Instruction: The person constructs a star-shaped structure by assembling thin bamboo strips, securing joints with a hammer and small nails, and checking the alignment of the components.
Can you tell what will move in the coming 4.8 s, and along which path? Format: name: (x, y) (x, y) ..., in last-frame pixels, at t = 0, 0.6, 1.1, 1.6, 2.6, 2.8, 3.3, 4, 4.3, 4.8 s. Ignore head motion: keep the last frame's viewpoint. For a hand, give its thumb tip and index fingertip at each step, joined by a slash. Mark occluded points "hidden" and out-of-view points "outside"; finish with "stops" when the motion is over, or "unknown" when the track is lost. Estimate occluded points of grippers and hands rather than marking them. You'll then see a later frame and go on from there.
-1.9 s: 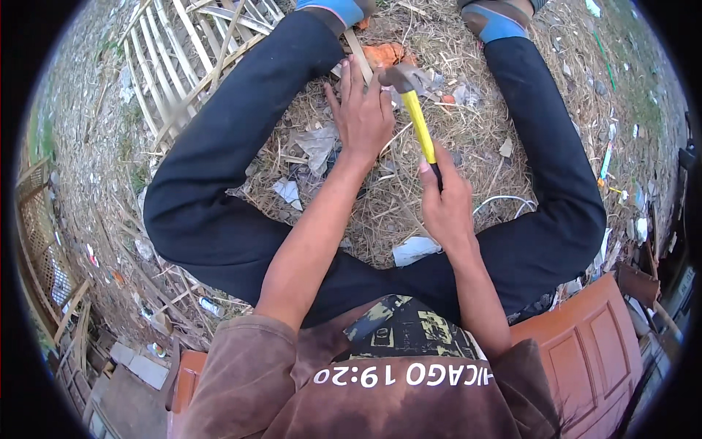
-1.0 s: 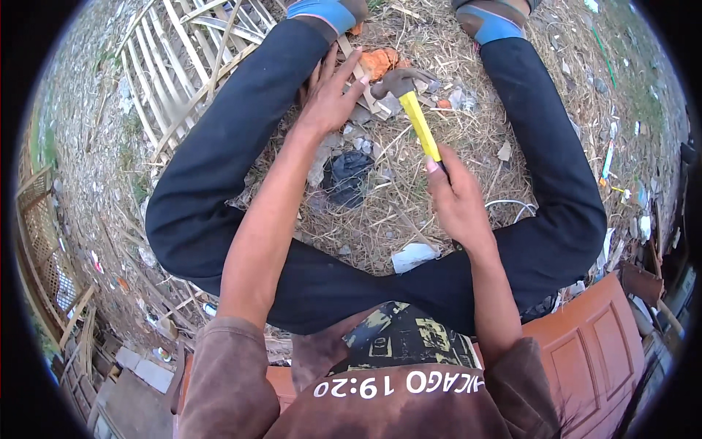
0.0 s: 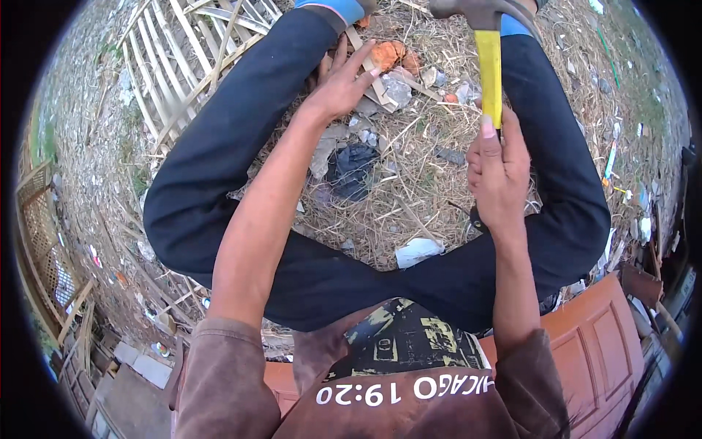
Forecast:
yellow-handled claw hammer: (490, 88) (446, 109) (468, 105) (489, 101) (449, 142) (444, 136) (445, 136) (444, 135) (461, 111) (435, 125)
bamboo star frame: (362, 53) (363, 51) (360, 55) (362, 52) (365, 55) (368, 50) (385, 44) (380, 49) (373, 52) (363, 56)
left hand: (375, 74)/(370, 44) (376, 74)/(374, 44) (374, 73)/(371, 42) (375, 71)/(373, 42) (382, 78)/(380, 45) (388, 78)/(385, 47) (408, 83)/(409, 48) (400, 87)/(394, 38) (390, 86)/(383, 39) (379, 88)/(372, 41)
right hand: (466, 132)/(463, 118) (454, 147)/(455, 130) (459, 145)/(456, 128) (461, 143)/(459, 125) (444, 166)/(437, 159) (441, 162)/(434, 152) (446, 159)/(439, 148) (443, 161)/(436, 151) (455, 141)/(443, 132) (439, 146)/(431, 138)

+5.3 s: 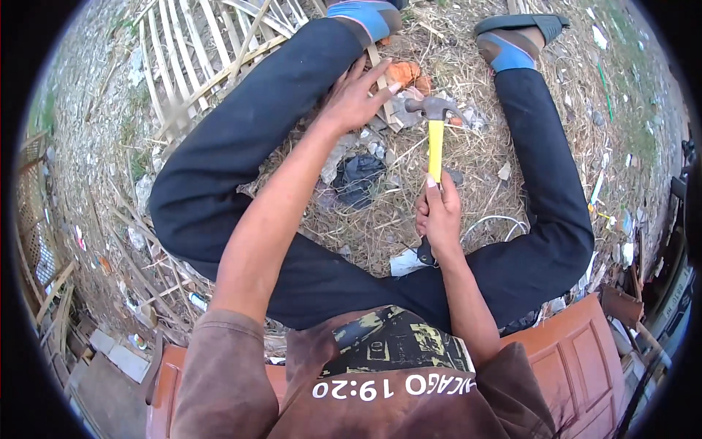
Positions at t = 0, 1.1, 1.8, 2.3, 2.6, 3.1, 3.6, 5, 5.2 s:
yellow-handled claw hammer: (435, 157) (454, 150) (434, 148) (469, 134) (471, 127) (442, 147) (434, 143) (486, 144) (489, 145)
bamboo star frame: (377, 68) hidden (359, 44) (363, 43) (360, 43) (363, 49) (362, 54) outside outside
right hand: (428, 180)/(423, 172) (438, 175)/(436, 175) (426, 178)/(425, 172) (459, 165)/(456, 155) (458, 162)/(454, 153) (437, 171)/(432, 172) (425, 166)/(423, 171) (467, 161)/(464, 151) (466, 162)/(464, 156)

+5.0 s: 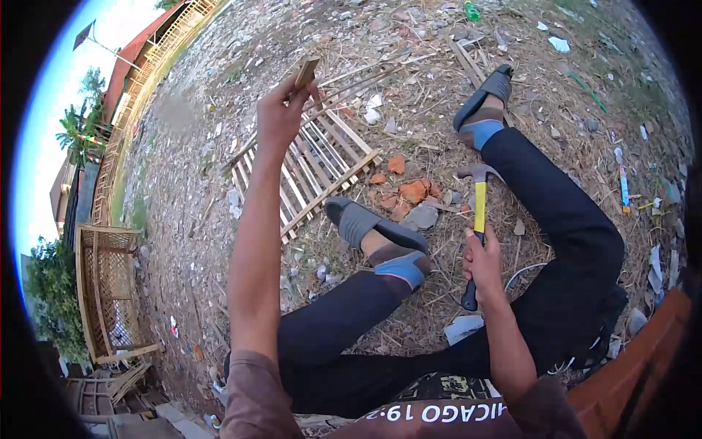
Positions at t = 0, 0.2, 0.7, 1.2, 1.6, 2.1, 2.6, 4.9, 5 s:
yellow-handled claw hammer: (479, 214) (483, 214) (480, 217) (480, 216) (480, 218) (480, 218) (478, 219) (439, 196) (439, 197)
bamboo star frame: (324, 93) (325, 87) (356, 113) (349, 121) (342, 124) (341, 140) (337, 140) (347, 158) (347, 158)
long thin bamboo strip: hidden hidden hidden (349, 112) (349, 114) (358, 130) (357, 129) (367, 155) (368, 156)
left hand: (309, 88)/(305, 76) (319, 84)/(309, 68) (372, 132)/(367, 112) (377, 144)/(378, 119) (380, 147)/(383, 124) (393, 171)/(401, 153) (386, 165)/(397, 149) (422, 201)/(402, 179) (422, 200)/(402, 179)
right hand: (467, 232)/(467, 226) (469, 233)/(470, 230) (468, 235)/(471, 235) (468, 237)/(470, 236) (468, 238)/(470, 236) (468, 238)/(473, 241) (467, 240)/(469, 237) (424, 143)/(438, 164) (424, 142)/(437, 163)

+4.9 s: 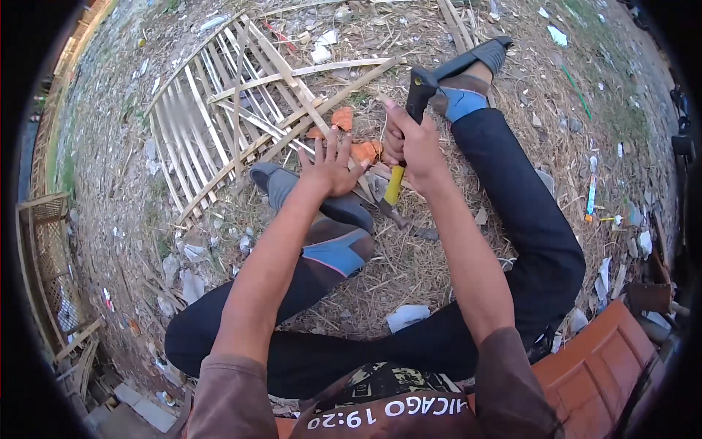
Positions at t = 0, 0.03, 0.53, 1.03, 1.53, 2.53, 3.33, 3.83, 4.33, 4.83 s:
yellow-handled claw hammer: (397, 176) (397, 176) (404, 219) (399, 238) (394, 241) (384, 240) (411, 230) (402, 221) (440, 225) (421, 246)
bamboo star frame: (280, 104) (280, 105) (282, 106) (284, 108) (284, 114) (283, 116) (279, 116) (254, 122) stops
long thin bamboo strip: (306, 103) (306, 104) (309, 104) (311, 104) (316, 106) (325, 106) (315, 108) (326, 109) (281, 117) (287, 121)
right hand: (389, 104)/(403, 134) (389, 102)/(402, 131) (426, 206)/(434, 228) (405, 276)/(422, 280) (399, 284)/(413, 285) (383, 289)/(400, 290) (456, 239)/(459, 253) (439, 201)/(447, 226) (508, 210)/(498, 237) (463, 268)/(468, 279)

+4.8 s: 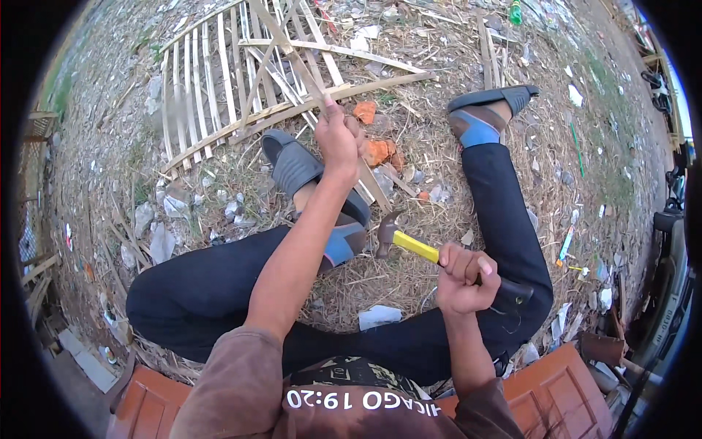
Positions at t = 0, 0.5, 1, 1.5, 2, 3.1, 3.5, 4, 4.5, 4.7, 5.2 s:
yellow-handled claw hammer: (423, 250) (417, 256) (400, 272) (401, 261) (399, 256) (395, 257) (389, 264) (385, 270) (391, 255) (396, 252) (419, 243)
long thin bamboo strip: (319, 97) (323, 100) (337, 101) (327, 102) (333, 101) (325, 102) (328, 101) (335, 101) (329, 100) stops
left hand: (327, 97)/(343, 121) (329, 105)/(348, 122) (343, 108)/(357, 124) (338, 110)/(351, 128) (341, 106)/(350, 126) (333, 109)/(350, 122) (337, 110)/(352, 123) (344, 110)/(356, 127) (340, 107)/(352, 124) (337, 112)/(353, 131) (338, 108)/(350, 122)
right hand: (461, 277)/(459, 289) (453, 282)/(454, 292) (375, 332)/(391, 332) (412, 311)/(427, 306) (384, 315)/(399, 304) (389, 297)/(407, 299) (345, 322)/(367, 319) (340, 328)/(361, 324) (380, 290)/(396, 296) (390, 287)/(404, 293) (479, 230)/(476, 255)

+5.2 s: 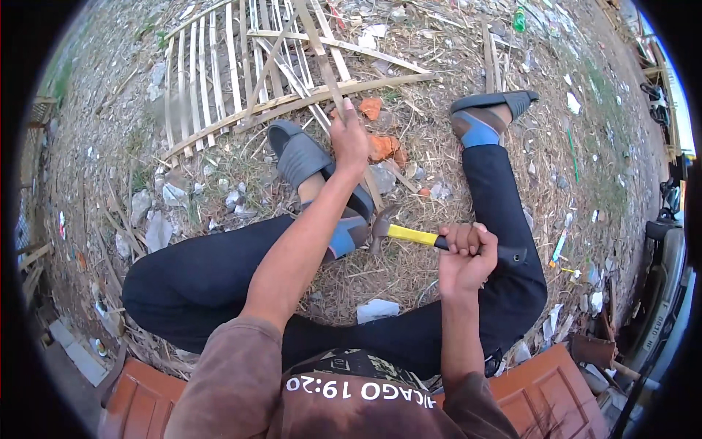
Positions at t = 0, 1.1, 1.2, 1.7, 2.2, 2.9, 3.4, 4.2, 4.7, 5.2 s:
yellow-handled claw hammer: (421, 237) (410, 246) (404, 258) (413, 244) (428, 255) (408, 264) (392, 272) (416, 261) (410, 268) (457, 292)
long thin bamboo strip: (335, 93) (326, 95) (324, 102) (321, 103) (362, 103) (328, 114) (321, 121) (321, 117) (290, 113) (237, 82)
left hand: (345, 103)/(355, 118) (334, 98)/(348, 117) (337, 104)/(351, 123) (331, 102)/(345, 119) (369, 122)/(378, 146) (352, 135)/(366, 147) (339, 141)/(356, 150) (337, 137)/(354, 148) (302, 111)/(316, 130) (247, 80)/(264, 100)
right hand: (480, 227)/(476, 251) (459, 263)/(461, 273) (467, 263)/(466, 274) (468, 256)/(465, 276) (500, 244)/(488, 269) (386, 309)/(414, 315) (356, 321)/(376, 322) (457, 269)/(452, 289) (467, 294)/(456, 310) (511, 312)/(496, 326)

